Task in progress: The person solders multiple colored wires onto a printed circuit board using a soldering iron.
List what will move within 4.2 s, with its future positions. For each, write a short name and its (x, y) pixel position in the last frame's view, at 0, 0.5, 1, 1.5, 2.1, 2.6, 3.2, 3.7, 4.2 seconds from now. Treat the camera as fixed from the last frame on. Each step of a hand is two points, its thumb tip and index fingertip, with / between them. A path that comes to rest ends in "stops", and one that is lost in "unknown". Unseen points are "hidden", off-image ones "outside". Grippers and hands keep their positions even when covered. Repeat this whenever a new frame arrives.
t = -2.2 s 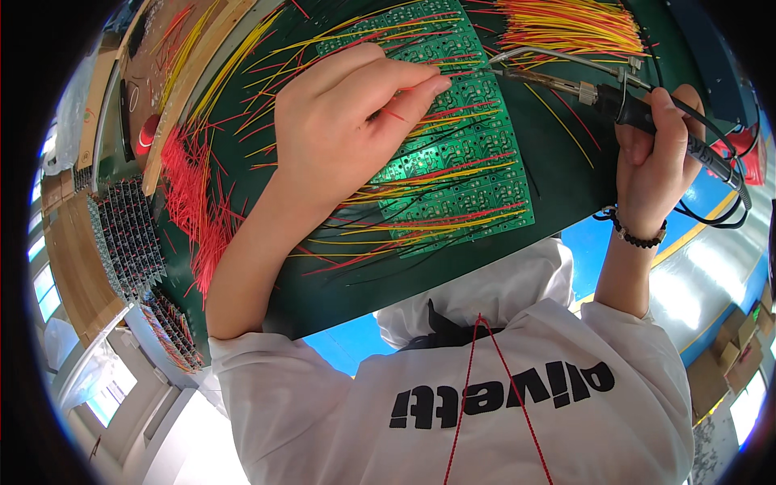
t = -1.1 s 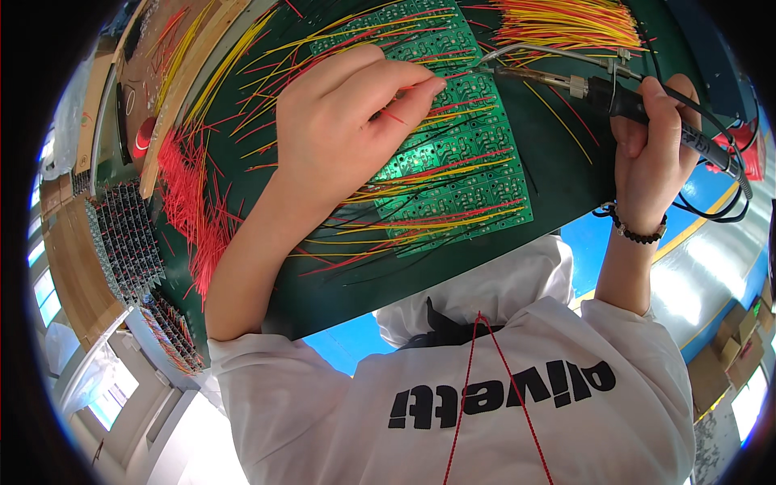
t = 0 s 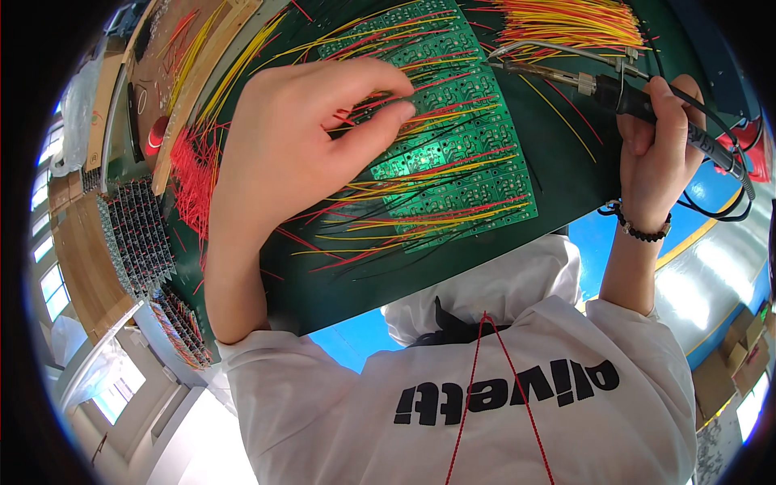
soldering iron with solder feed tube: (624, 98) (624, 98) (625, 98) (606, 119) (592, 145) (576, 160) (559, 166) (551, 163) (549, 163)
small bunch of red wires: (347, 118) (368, 132) (286, 105) (311, 194) (360, 216) (350, 201) stops
left hand: (400, 108)/(406, 81) (391, 128)/(387, 114) (311, 107)/(315, 92) (342, 181)/(341, 167) (360, 187)/(362, 182) (360, 184)/(352, 179) (359, 186)/(349, 187) stops
right hand: (658, 83)/(664, 115) (657, 83)/(662, 110) (659, 85)/(661, 107) (647, 98)/(656, 130) (632, 120)/(635, 150) (615, 133)/(621, 155) (595, 143)/(616, 167) (584, 139)/(611, 166) (583, 140)/(612, 163)

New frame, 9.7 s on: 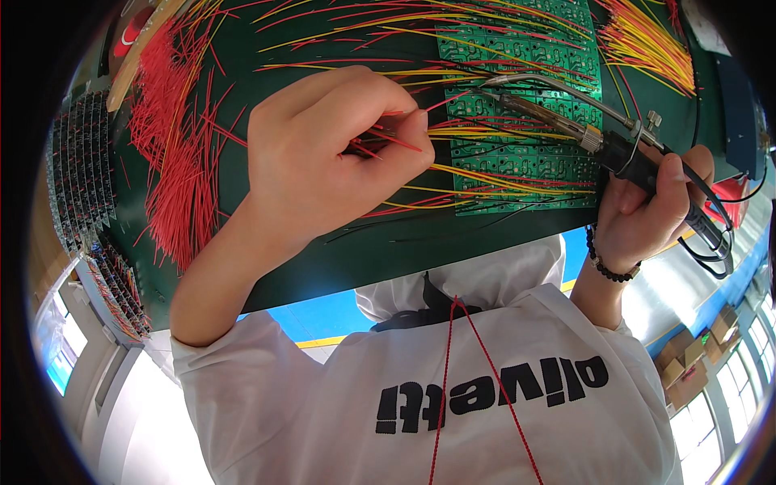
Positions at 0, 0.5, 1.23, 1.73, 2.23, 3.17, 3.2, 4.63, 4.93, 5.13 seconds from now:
soldering iron with solder feed tube: (624, 156) (625, 158) (655, 163) (665, 162) (659, 161) (635, 159) stops
small bunch of red wires: (389, 137) (389, 138) (271, 97) outside (427, 60) (470, 101) (470, 101) (479, 98) stops
left hand: (411, 119)/(401, 119) (410, 116)/(398, 119) (330, 51)/(341, 53) outside (433, 84)/(438, 72) (449, 103)/(478, 88) (449, 104)/(477, 88) (461, 96)/(475, 88) stops
right hand: (668, 150)/(673, 174) (671, 152)/(672, 172) (701, 164)/(688, 183) (702, 165)/(690, 183) (697, 160)/(689, 178) (677, 148)/(681, 176) stops

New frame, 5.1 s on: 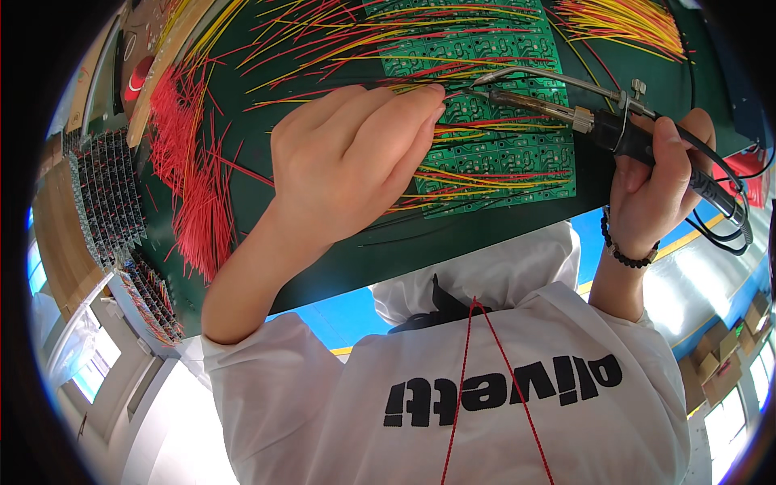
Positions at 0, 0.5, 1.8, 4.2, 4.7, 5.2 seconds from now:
soldering iron with solder feed tube: (618, 133) (624, 137) (651, 141) (644, 140) stops
small bunch of red wires: (439, 104) (439, 104) (472, 94) hidden hidden (479, 94)
left hand: (421, 105)/(428, 96) (421, 104)/(431, 97) (460, 106)/(451, 99) unknown
right hand: (661, 113)/(673, 147) (670, 123)/(676, 152) (692, 134)/(691, 160) (679, 128)/(687, 160) stops

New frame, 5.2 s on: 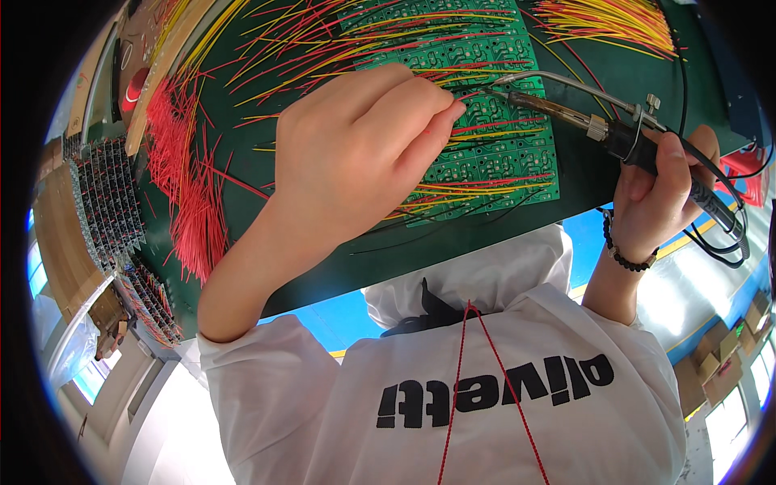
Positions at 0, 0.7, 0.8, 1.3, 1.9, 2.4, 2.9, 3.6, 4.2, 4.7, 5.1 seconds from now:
soldering iron with solder feed tube: (629, 142) (641, 137) (641, 137) (674, 143) (655, 145) (654, 143) (650, 143) (648, 142) (659, 146) (656, 129) (648, 134)
small bunch of red wires: (456, 101) (406, 91) (362, 68) (379, 133) (497, 93) (500, 94) (501, 91) (501, 90) (503, 92) (372, 11) (317, 40)
left hand: (449, 111)/(429, 113) (390, 91)/(409, 78) (351, 72)/(376, 50) (425, 60)/(429, 43) (474, 92)/(481, 83) (475, 95)/(472, 86) (474, 96)/(473, 85) (476, 94)/(474, 82) (481, 97)/(475, 86) (439, 25)/(423, 18) (321, 44)/(346, 48)
right hand: (665, 129)/(678, 161) (680, 129)/(682, 155) (680, 129)/(683, 153) (709, 143)/(706, 172) (695, 137)/(692, 162) (694, 135)/(691, 160) (689, 131)/(692, 161) (688, 128)/(692, 162) (700, 143)/(693, 158) (690, 123)/(693, 143) (675, 126)/(675, 146)

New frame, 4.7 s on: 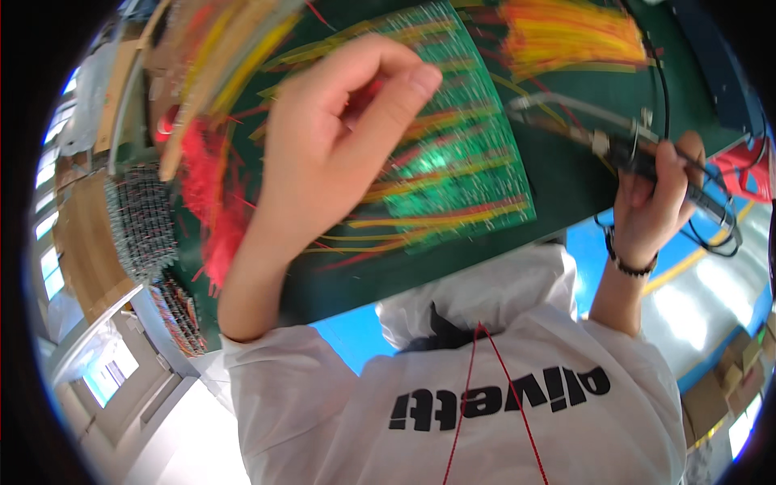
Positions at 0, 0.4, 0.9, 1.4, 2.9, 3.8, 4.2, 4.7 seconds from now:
soldering iron with solder feed tube: (630, 154) (631, 158) (636, 151) (644, 149) (581, 221) (585, 231) (595, 229) (591, 224)
small bunch of red wires: (373, 90) (335, 112) (277, 144) (306, 131) (399, 224) (412, 240) (405, 244) (324, 254)
left hand: (424, 99)/(412, 92) (338, 116)/(357, 118) (270, 135)/(275, 138) (308, 141)/(314, 111) (388, 224)/(378, 222) (398, 249)/(392, 242) (391, 252)/(384, 242) (357, 203)/(347, 199)
right hand: (663, 142)/(669, 161) (656, 146)/(658, 165) (648, 134)/(652, 160) (653, 131)/(659, 156) (611, 200)/(623, 217) (623, 215)/(630, 219) (638, 211)/(635, 219) (629, 209)/(633, 223)

